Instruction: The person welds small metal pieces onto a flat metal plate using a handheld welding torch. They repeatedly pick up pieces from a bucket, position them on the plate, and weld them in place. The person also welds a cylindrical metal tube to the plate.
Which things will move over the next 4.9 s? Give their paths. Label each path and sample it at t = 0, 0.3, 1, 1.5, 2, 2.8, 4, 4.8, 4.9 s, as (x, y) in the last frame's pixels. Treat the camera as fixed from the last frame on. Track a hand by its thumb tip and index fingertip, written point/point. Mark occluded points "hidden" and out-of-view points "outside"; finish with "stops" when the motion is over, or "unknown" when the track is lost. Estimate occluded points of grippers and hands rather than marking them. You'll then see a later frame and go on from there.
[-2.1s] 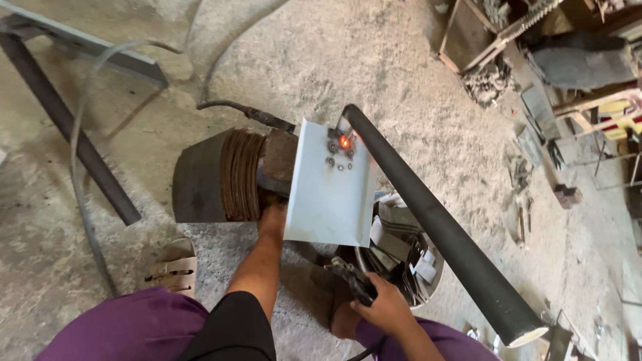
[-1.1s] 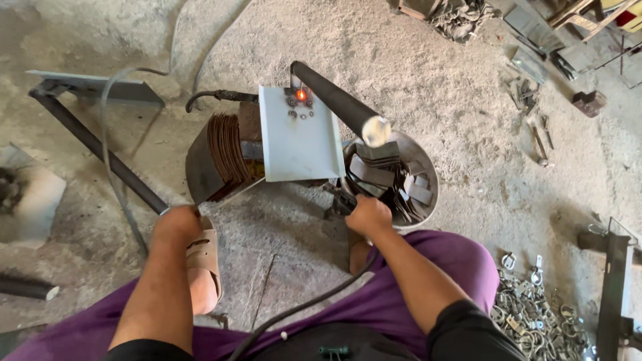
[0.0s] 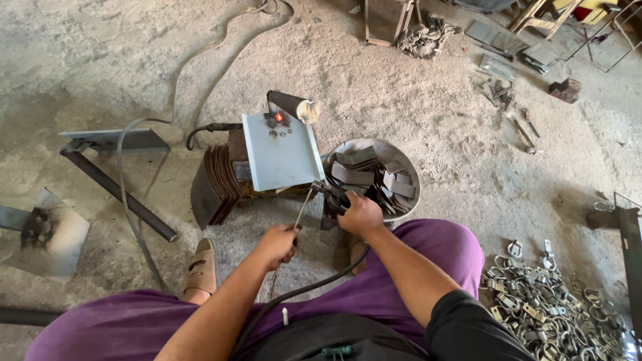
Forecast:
black welding electrode holder: (334, 197) (339, 194) (338, 186) (337, 184) (342, 187) (341, 199) (371, 182) (382, 181) (384, 180)
thin welding rod: (297, 225) (295, 222) (292, 200) (291, 201) (288, 192) (295, 174) hidden (348, 140) (353, 138)
grey metal plate with attached dark tube: (282, 140) (282, 140) (282, 140) (282, 140) (282, 140) (282, 140) (290, 161) (297, 148) (297, 148)
left hand: (294, 232)/(300, 230) (295, 226)/(300, 223) (276, 224)/(276, 216) (271, 222)/(274, 212) (257, 211)/(255, 207) (254, 181)/(245, 174) (271, 209)/(273, 213) (262, 170)/(239, 150) (275, 161)/(263, 127)
right hand: (340, 214)/(348, 193) (344, 212)/(353, 195) (342, 204)/(349, 199) (342, 203)/(344, 204) (341, 199)/(339, 195) (338, 204)/(335, 200) (350, 196)/(371, 181) (360, 190)/(379, 183) (362, 187)/(379, 180)

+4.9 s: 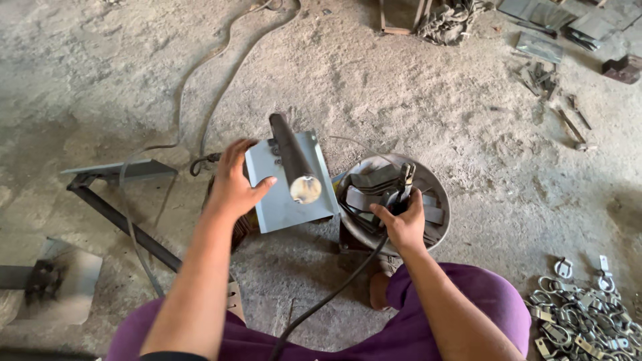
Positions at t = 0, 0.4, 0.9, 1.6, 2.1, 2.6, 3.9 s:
black welding electrode holder: (400, 193) (405, 190) (398, 190) (405, 192) (407, 189) (367, 198) (365, 182)
thin welding rod: (359, 143) (361, 143) (354, 148) (355, 138) (355, 129) (331, 161) (335, 160)
grey metal plate with attached dark tube: (290, 170) (290, 170) (290, 170) (306, 183) (325, 143) (283, 129) (291, 131)
left hand: (269, 181)/(249, 144) (191, 186)/(208, 136) (241, 184)/(231, 167) (318, 159)/(315, 154) (233, 65)/(217, 64) (170, 147)/(155, 144) (180, 163)/(163, 156)
right hand: (374, 204)/(395, 192) (377, 200)/(400, 188) (371, 203)/(391, 191) (378, 204)/(401, 189) (381, 208)/(407, 175) (354, 223)/(370, 172) (348, 205)/(375, 168)

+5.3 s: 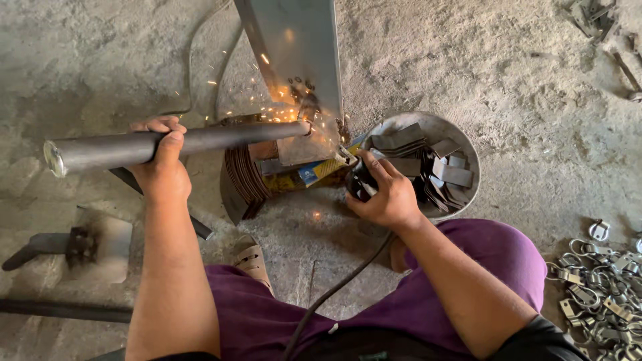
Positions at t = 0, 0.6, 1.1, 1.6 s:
left hand: (178, 136)/(157, 131) (177, 133)/(158, 129) (178, 130)/(153, 124) (232, 136)/(222, 125)

